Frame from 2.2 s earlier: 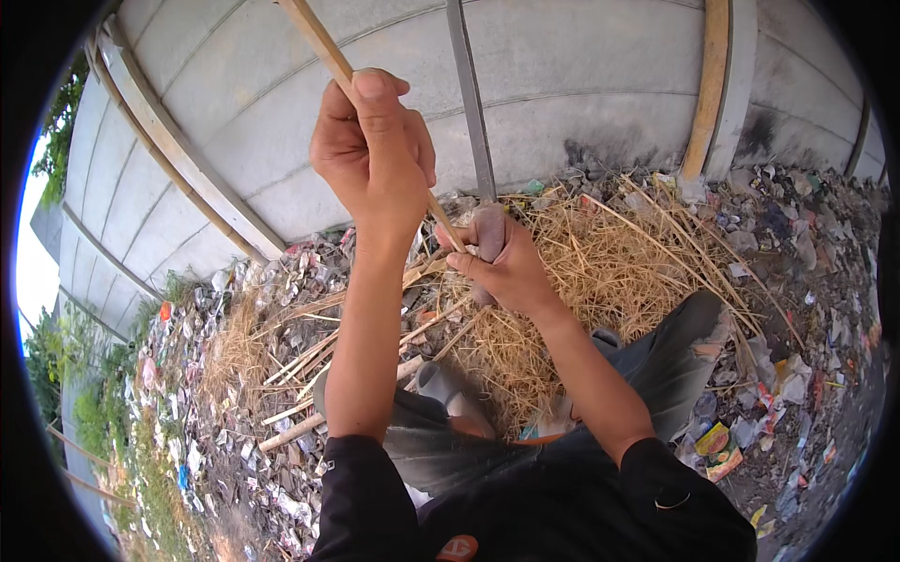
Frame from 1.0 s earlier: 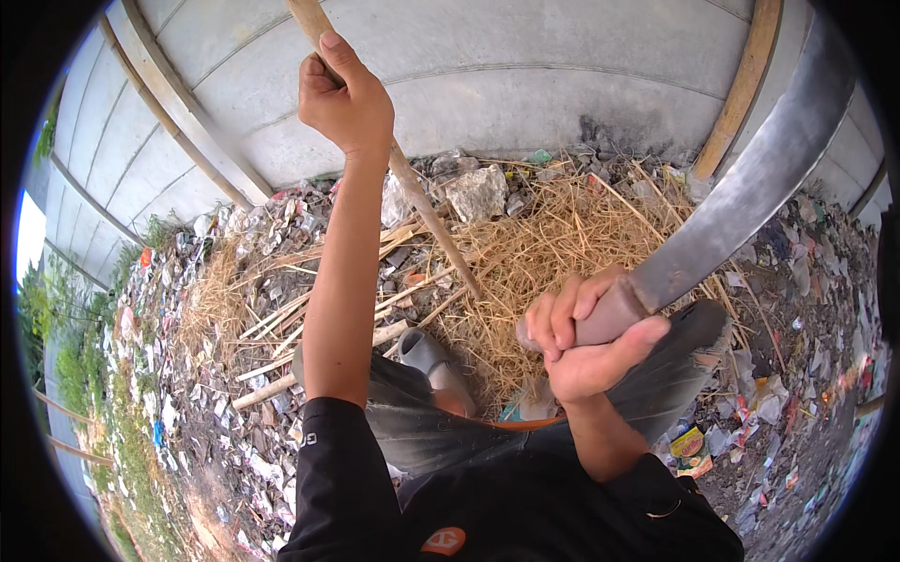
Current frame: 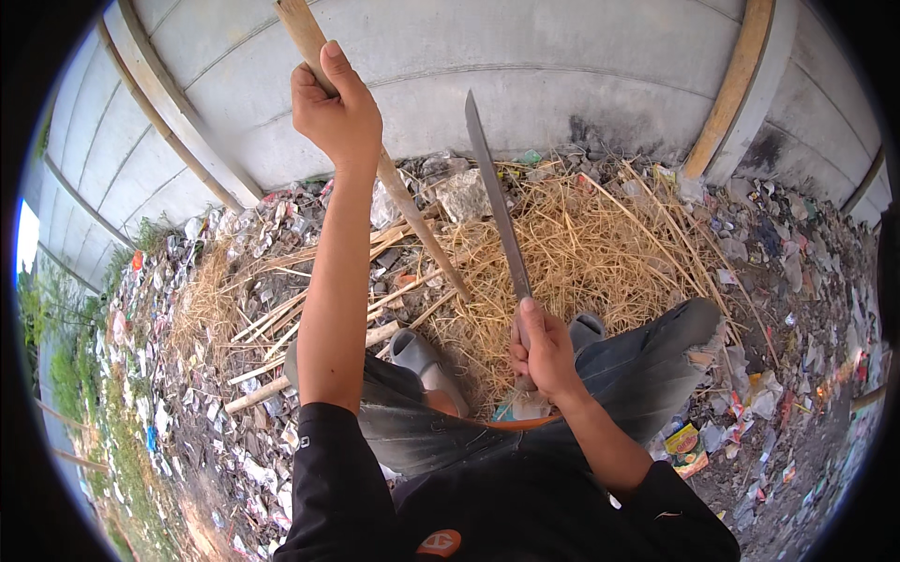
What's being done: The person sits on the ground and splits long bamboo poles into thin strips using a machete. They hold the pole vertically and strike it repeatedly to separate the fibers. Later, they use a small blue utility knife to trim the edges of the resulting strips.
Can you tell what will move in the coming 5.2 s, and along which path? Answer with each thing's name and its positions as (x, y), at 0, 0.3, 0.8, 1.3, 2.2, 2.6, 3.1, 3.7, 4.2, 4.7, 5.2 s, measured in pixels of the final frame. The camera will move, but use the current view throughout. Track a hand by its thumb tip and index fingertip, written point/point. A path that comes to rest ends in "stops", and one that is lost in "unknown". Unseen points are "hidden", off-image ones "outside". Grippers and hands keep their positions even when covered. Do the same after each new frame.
long flat bamboo strip: (395, 185) (397, 188) (353, 161) (243, 200) (393, 177) (408, 158) (406, 159) (389, 184) (391, 184) (380, 190) (382, 186)
machete with brown handle: (506, 233) (503, 236) (434, 242) (548, 247) (503, 239) (499, 251) (612, 212) (692, 210) (799, 216) (858, 225) (775, 147)
left hand: (333, 46)/(341, 88) (327, 47)/(337, 86) (154, 57)/(198, 67) unknown
right hand: (530, 302)/(523, 343) (499, 333)/(486, 344) (459, 312)/(467, 336) (548, 276)/(540, 305) (525, 286)/(518, 327) (519, 321)/(512, 351) (559, 324)/(527, 341) (653, 322)/(569, 327) (775, 289)/(680, 297) (835, 283)/(733, 277) (769, 230)/(694, 254)

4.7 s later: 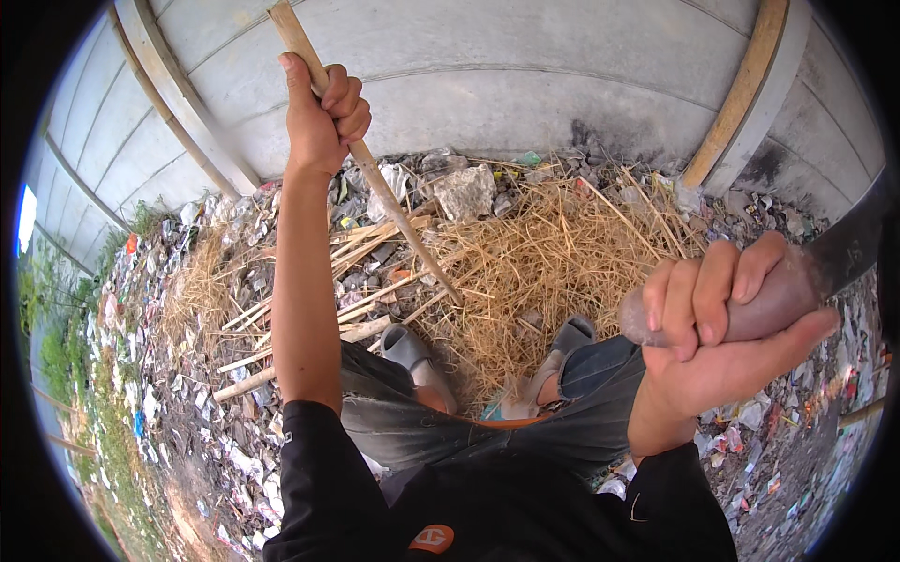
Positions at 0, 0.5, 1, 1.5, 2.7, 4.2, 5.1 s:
long flat bamboo strip: (380, 185) (381, 181) (387, 180) (378, 185) (400, 175) (427, 168) (445, 179)
machete with brown handle: (851, 246) (774, 165) (706, 163) (578, 207) (706, 174) (528, 244) (627, 159)
left hand: (276, 55)/(320, 107) (286, 50)/(324, 103) (297, 47)/(332, 102) (280, 57)/(315, 108) (312, 40)/(340, 98) (374, 33)/(394, 79) (431, 16)/(430, 63)
right hand: (826, 300)/(726, 289) (763, 245)/(688, 264) (708, 245)/(640, 279) (601, 277)/(568, 318) (685, 263)/(632, 282) (517, 339)/(512, 357) (633, 245)/(579, 278)

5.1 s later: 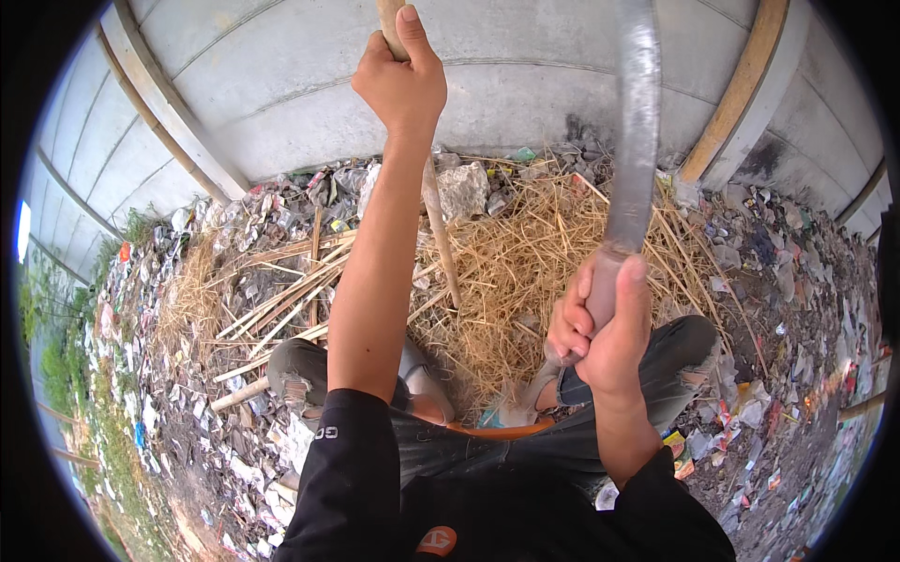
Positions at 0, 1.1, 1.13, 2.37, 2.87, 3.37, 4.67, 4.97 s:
long flat bamboo strip: (430, 190) (375, 197) (372, 197) (255, 157) (270, 173) (280, 235) stops
machete with brown handle: (634, 169) (451, 276) (444, 272) (571, 229) (519, 254) (537, 232) (483, 273) (477, 275)
left hand: (408, 8)/(410, 60) (280, 44)/(312, 95) (269, 44)/(303, 95) unknown
right hand: (639, 267)/(579, 301) (474, 344)/(476, 373) (468, 342)/(469, 370) (566, 261)/(557, 291) (518, 275)/(517, 295) (553, 239)/(561, 252) (497, 321)/(504, 338) (492, 317)/(497, 338)

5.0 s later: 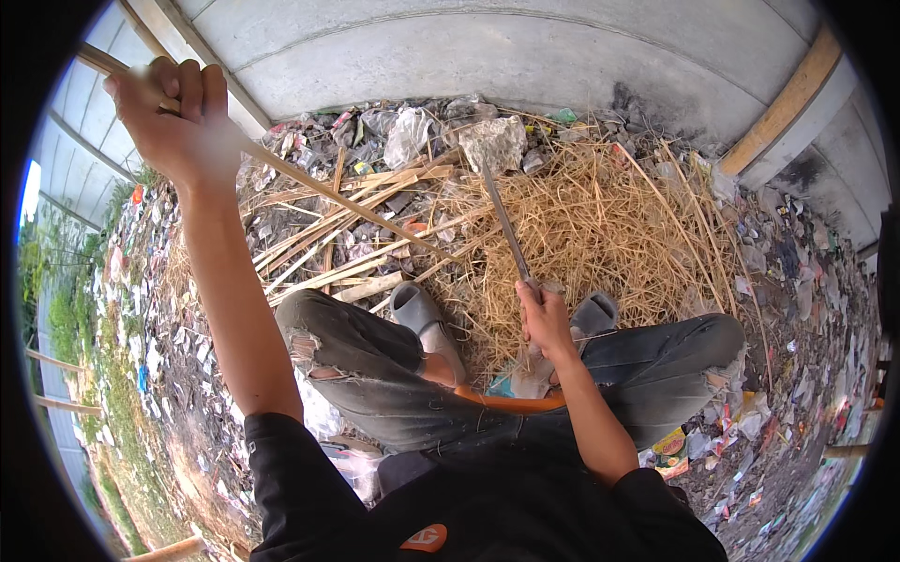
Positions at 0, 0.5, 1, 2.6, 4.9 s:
long flat bamboo strip: (298, 176) (308, 187) (290, 198) (431, 179) hidden
machete with brown handle: (509, 236) (472, 276) (383, 244) (608, 238) (460, 273)
left hand: (110, 88)/(167, 92) (108, 131)/(159, 128) unknown
right hand: (520, 283)/(522, 306) (482, 324)/(487, 342) (438, 337)/(455, 342) (603, 303)/(593, 324) (481, 333)/(495, 351)

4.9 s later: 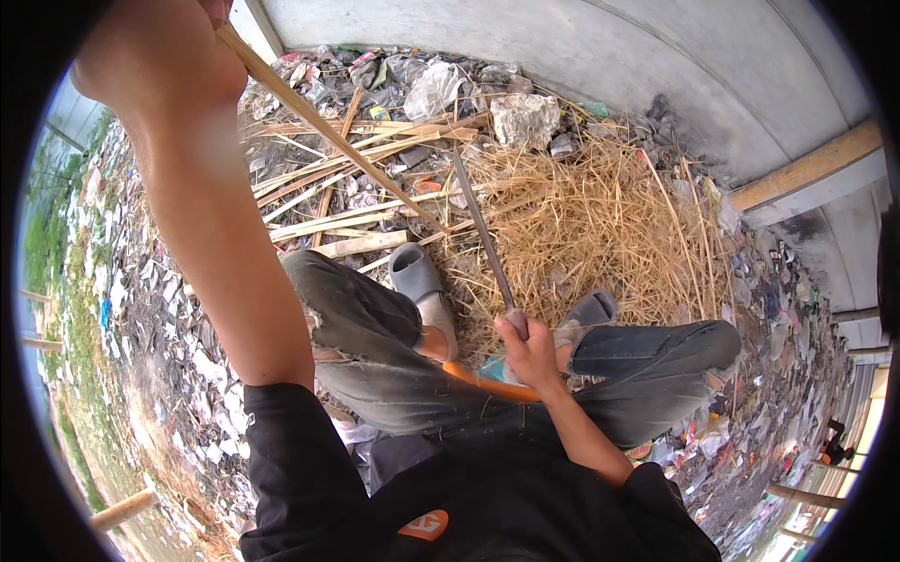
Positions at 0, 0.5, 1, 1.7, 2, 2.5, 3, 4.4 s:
long flat bamboo strip: hidden hidden hidden (307, 141) (331, 86) (429, 67) (500, 78) (476, 82)
machete with brown handle: (489, 250) (464, 264) (472, 270) (455, 271) (425, 207) (462, 225) (511, 198) (771, 225)
right hand: (502, 318)/(511, 339) (488, 309)/(486, 329) (478, 306)/(483, 322) (466, 306)/(473, 322) (452, 288)/(455, 313) (485, 279)/(486, 308) (558, 291)/(539, 320) (749, 318)/(684, 330)

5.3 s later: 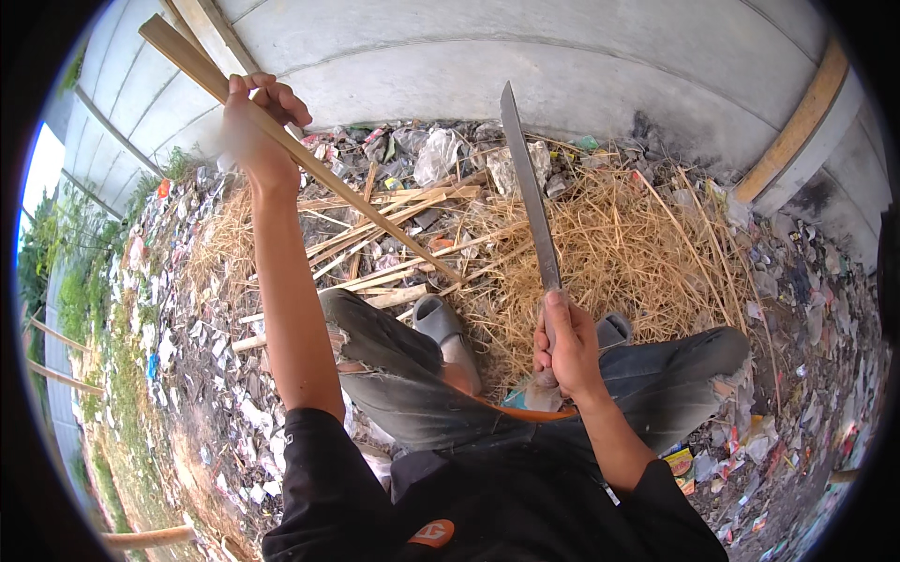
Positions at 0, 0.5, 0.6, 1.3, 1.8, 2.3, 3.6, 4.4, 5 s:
long flat bamboo strip: (321, 171) (347, 140) (348, 130) (347, 134) (342, 131) (335, 142) (359, 129) (389, 107) (373, 114)
machete with brown handle: (536, 218) (451, 261) (483, 218) (674, 151) (583, 179) (529, 214) (538, 201) (479, 293) (486, 284)
left hand: (235, 85)/(276, 83) (309, 116)/(352, 135) (315, 108)/(359, 122) (293, 126)/(349, 137) (296, 128)/(350, 136) (288, 138)/(339, 150) (320, 109)/(359, 135) (350, 84)/(388, 106) (338, 91)/(375, 113)
right hand: (553, 295)/(543, 330) (490, 313)/(490, 345) (511, 271)/(504, 307) (659, 233)/(600, 257) (586, 264)/(559, 302) (535, 284)/(529, 311) (527, 281)/(516, 300) (489, 330)/(491, 343) (490, 330)/(490, 341)

